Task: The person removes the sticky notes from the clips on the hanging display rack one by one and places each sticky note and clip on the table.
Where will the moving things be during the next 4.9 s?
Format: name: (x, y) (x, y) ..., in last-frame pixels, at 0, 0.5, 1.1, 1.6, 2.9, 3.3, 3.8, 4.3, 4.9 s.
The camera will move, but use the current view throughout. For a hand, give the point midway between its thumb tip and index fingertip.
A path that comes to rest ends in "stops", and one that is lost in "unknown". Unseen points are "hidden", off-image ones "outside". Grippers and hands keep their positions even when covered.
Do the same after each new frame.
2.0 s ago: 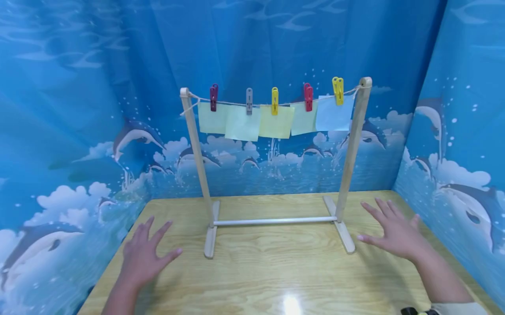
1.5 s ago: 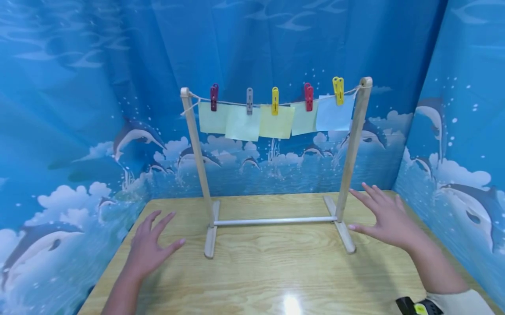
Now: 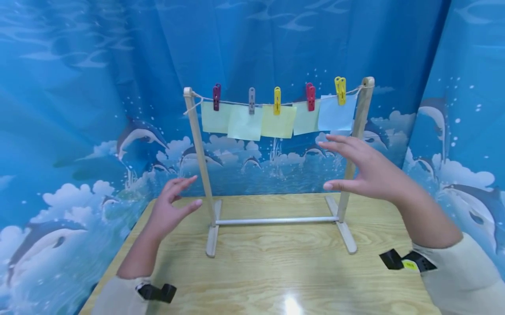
left hand: (198, 188) (197, 173) (196, 156) (197, 143) (188, 96) (198, 92) (203, 86) (214, 87) (220, 87)
right hand: (321, 167) (308, 166) (290, 164) (277, 164) (242, 169) (236, 164) (228, 152) (225, 137) (234, 133)

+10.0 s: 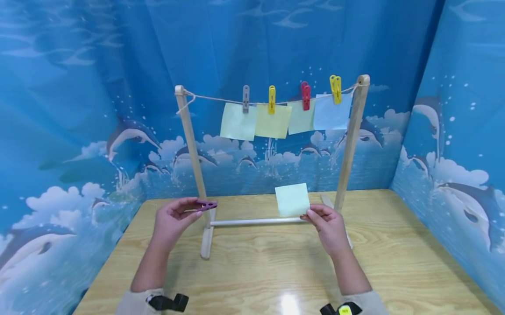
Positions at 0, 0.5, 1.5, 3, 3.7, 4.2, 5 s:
purple clothespin: (206, 206) (200, 211) (187, 223) (182, 226) (187, 226) (187, 229) (189, 231)
light green sticky note: (293, 199) (308, 207) (351, 213) (370, 210) (363, 212) (360, 217) (357, 220)
left hand: (198, 204) (193, 211) (180, 227) (174, 231) (181, 231) (181, 233) (183, 236)
right hand: (307, 210) (323, 217) (367, 225) (383, 220) (375, 221) stops

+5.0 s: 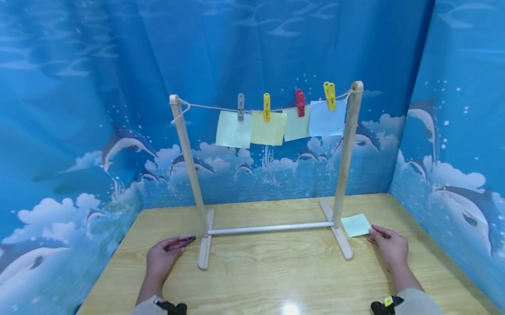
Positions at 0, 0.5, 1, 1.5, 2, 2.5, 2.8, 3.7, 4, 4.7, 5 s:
left hand: (180, 245) (179, 243) (176, 241) (177, 242) (179, 236) (184, 228) (188, 222) (203, 208) (208, 201) (210, 187) (211, 183)
right hand: (373, 229) (372, 230) (372, 227) (368, 221) (362, 212) (353, 208) (345, 207) (322, 193) (314, 188) (298, 182) (293, 178)

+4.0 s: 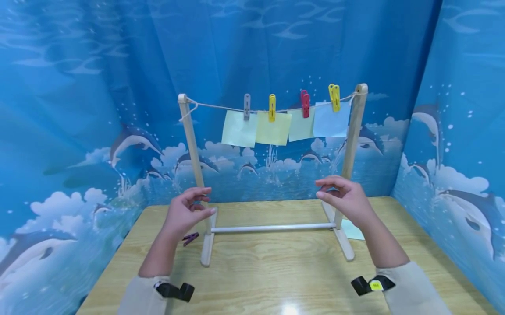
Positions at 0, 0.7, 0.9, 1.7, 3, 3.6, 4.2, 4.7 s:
left hand: (212, 198) (215, 184) (216, 181) (220, 160) (233, 118) (240, 104) (242, 103) (245, 100)
right hand: (317, 188) (301, 181) (296, 178) (283, 169) (263, 156) (255, 155) (248, 147) (252, 146)

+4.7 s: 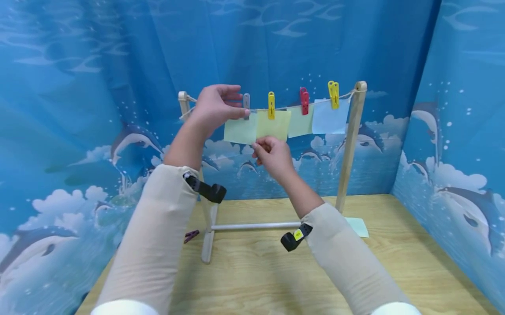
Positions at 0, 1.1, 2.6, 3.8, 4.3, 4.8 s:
grey clothespin: (246, 106) (246, 110) (238, 106) (227, 135) (223, 151) (216, 165)
light green sticky note: (241, 129) (240, 130) (245, 138) (259, 163) (271, 169) (285, 174)
left hand: (245, 98) (247, 103) (236, 97) (225, 128) (220, 145) (213, 160)
right hand: (252, 144) (251, 147) (256, 155) (279, 170) (289, 175) (302, 181)

